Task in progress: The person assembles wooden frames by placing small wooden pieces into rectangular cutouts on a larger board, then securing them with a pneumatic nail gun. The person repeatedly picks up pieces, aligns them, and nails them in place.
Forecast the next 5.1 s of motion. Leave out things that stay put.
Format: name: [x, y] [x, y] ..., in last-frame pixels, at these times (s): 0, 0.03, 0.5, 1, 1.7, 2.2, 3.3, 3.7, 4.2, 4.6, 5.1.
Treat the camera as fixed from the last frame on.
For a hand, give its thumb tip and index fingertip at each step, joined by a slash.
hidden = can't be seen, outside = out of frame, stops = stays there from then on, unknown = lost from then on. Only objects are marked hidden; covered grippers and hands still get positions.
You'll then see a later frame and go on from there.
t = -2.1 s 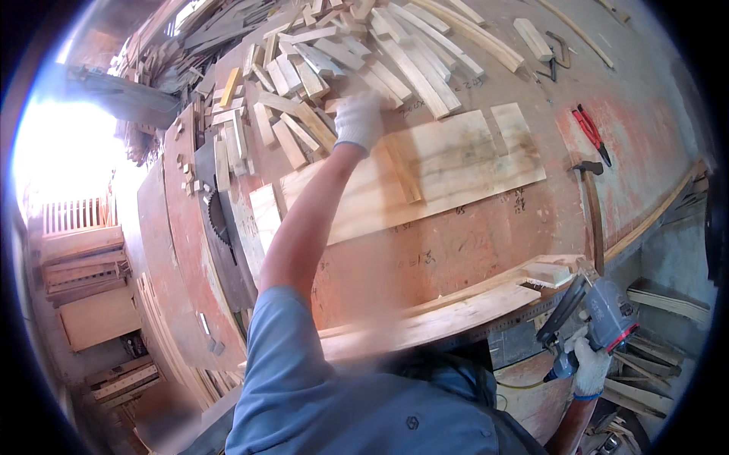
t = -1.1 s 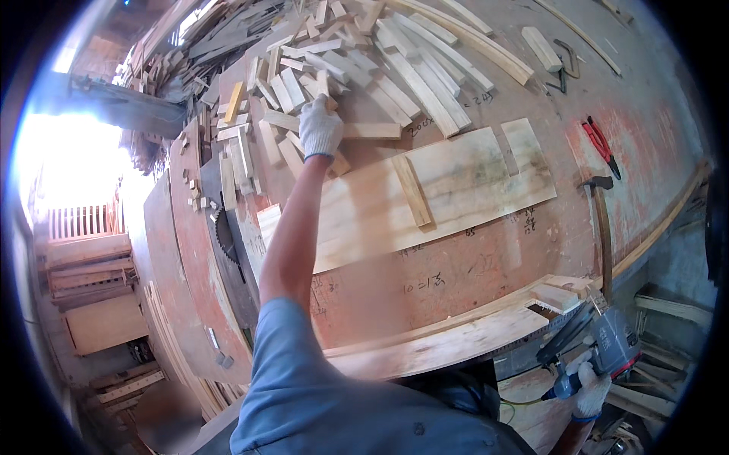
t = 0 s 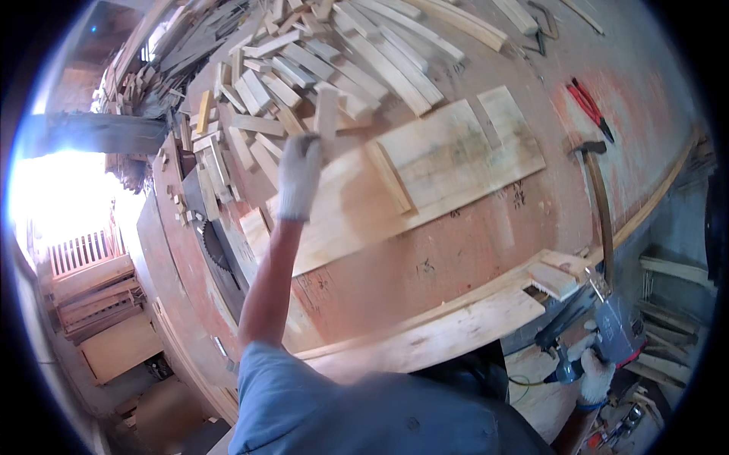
gray and red pneumatic nail gun: [615, 328] [615, 327] [611, 323] [603, 316] [575, 308] [563, 309] [550, 336] [553, 347] [543, 401] [529, 390] [528, 378]
notched plywood board with attached strips: [439, 334] [439, 334] [439, 334] [439, 334] [455, 315] [452, 310] [455, 283] [449, 281] [454, 329] [453, 322] [455, 320]
short wooden block: [327, 114] [331, 135] [363, 210] [481, 261] [532, 289] [533, 284] [525, 279] [518, 277] hidden hidden hidden
left hand: [318, 145]/[313, 136] [325, 165]/[320, 153] [364, 178]/[351, 170] [470, 249]/[471, 226] [538, 302]/[521, 276] [524, 301]/[520, 273] [519, 287]/[523, 260] [522, 282]/[512, 250] [524, 292]/[522, 279] [518, 278]/[514, 268] [523, 284]/[522, 280]
right hand: [585, 350]/[590, 331] [585, 351]/[590, 333] [583, 345]/[585, 330] [573, 340]/[576, 328] [556, 335]/[560, 319] [547, 328]/[548, 317] [525, 361]/[532, 349] [531, 375]/[537, 359] [507, 434]/[524, 411] [497, 422]/[517, 400] [504, 404]/[516, 395]

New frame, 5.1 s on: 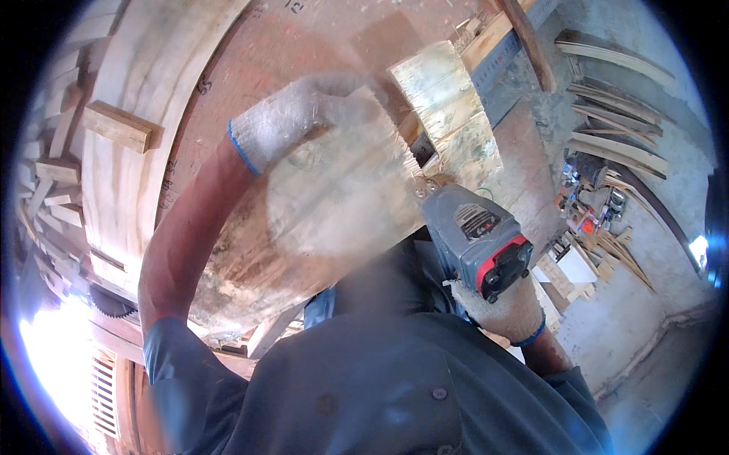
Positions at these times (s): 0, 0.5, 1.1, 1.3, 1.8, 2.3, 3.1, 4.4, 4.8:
gray and red pneumatic nail gun: [473, 237] [475, 226] [480, 212] [478, 209] [473, 206] [512, 206] [498, 175] [508, 61] [520, 105]
notched plywood board with attached strips: [330, 199] [326, 208] [332, 221] [333, 223] [327, 224] [332, 231] [334, 226] [297, 218] [297, 218]
left hand: [374, 111]/[379, 103] [363, 108]/[354, 101] [384, 123]/[372, 109] [384, 119]/[367, 119] [356, 117]/[343, 115] [320, 176]/[307, 176] [320, 176]/[300, 177] [170, 175]/[148, 133] unknown
right hand: [455, 288]/[468, 267] [461, 276]/[475, 251] [471, 278]/[476, 236] [473, 266]/[472, 236] [470, 259]/[471, 226] [503, 267]/[508, 219] [502, 230]/[508, 202] [507, 133]/[510, 99] [504, 170]/[507, 150]

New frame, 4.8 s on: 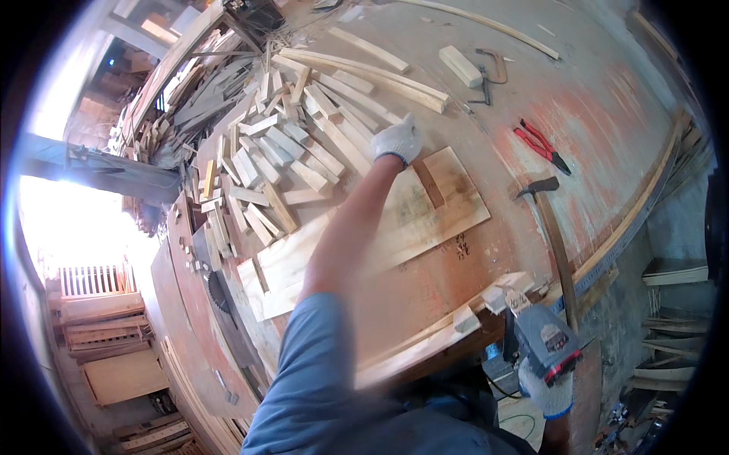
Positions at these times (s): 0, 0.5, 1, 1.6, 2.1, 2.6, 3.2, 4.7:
gray and red pneumatic nail gun: [544, 341] [548, 346] [539, 337] [535, 327] [555, 313] [557, 330] [549, 336] [530, 365]
notched plywood board with attached strips: [419, 350] [419, 350] [419, 350] [419, 350] [419, 350] [419, 350] [409, 359] [404, 359]
long wooden strip: [357, 139] [347, 137] [339, 148] [328, 152] [344, 254] [348, 265] [421, 349] [407, 346]
left hand: [414, 134]/[411, 124] [389, 172]/[385, 164] [366, 180]/[364, 169] [334, 193]/[329, 182] [321, 317]/[312, 298] [362, 256]/[355, 239] [391, 372]/[398, 346] [396, 367]/[389, 350]
right hand: [520, 376]/[526, 366] [523, 379]/[528, 361] [515, 368]/[520, 354] [517, 355]/[524, 342] [530, 350]/[535, 331] [525, 354]/[531, 345] [516, 358]/[522, 338] [499, 389]/[500, 372]

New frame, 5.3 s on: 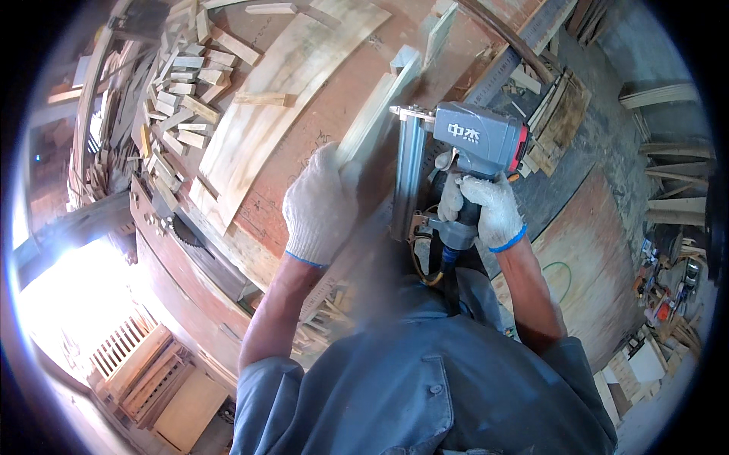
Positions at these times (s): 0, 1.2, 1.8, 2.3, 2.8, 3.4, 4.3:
gray and red pneumatic nail gun: [476, 138] [472, 141] [470, 140] [469, 142] [452, 145] [443, 127] [434, 122]
notched plywood board with attached strips: [362, 171] [362, 170] [361, 173] [359, 173] [347, 171] [336, 160] [341, 186]
short wooden block: [403, 59] [404, 59] [403, 58] [401, 57] [389, 51] [377, 46] [394, 54]
long wooden strip: [352, 139] [353, 135] [351, 136] [350, 134] [338, 130] [327, 121] [337, 142]
left hand: [350, 166]/[333, 151] [348, 164]/[334, 154] [348, 162]/[335, 163] [346, 163]/[331, 164] [335, 158]/[319, 161] [326, 156]/[310, 155] [343, 167]/[323, 157]
right hand: [462, 188]/[448, 158] [453, 187]/[444, 162] [453, 181]/[436, 162] [448, 184]/[432, 164] [426, 182]/[409, 163] [418, 165]/[402, 151] [421, 170]/[409, 148]

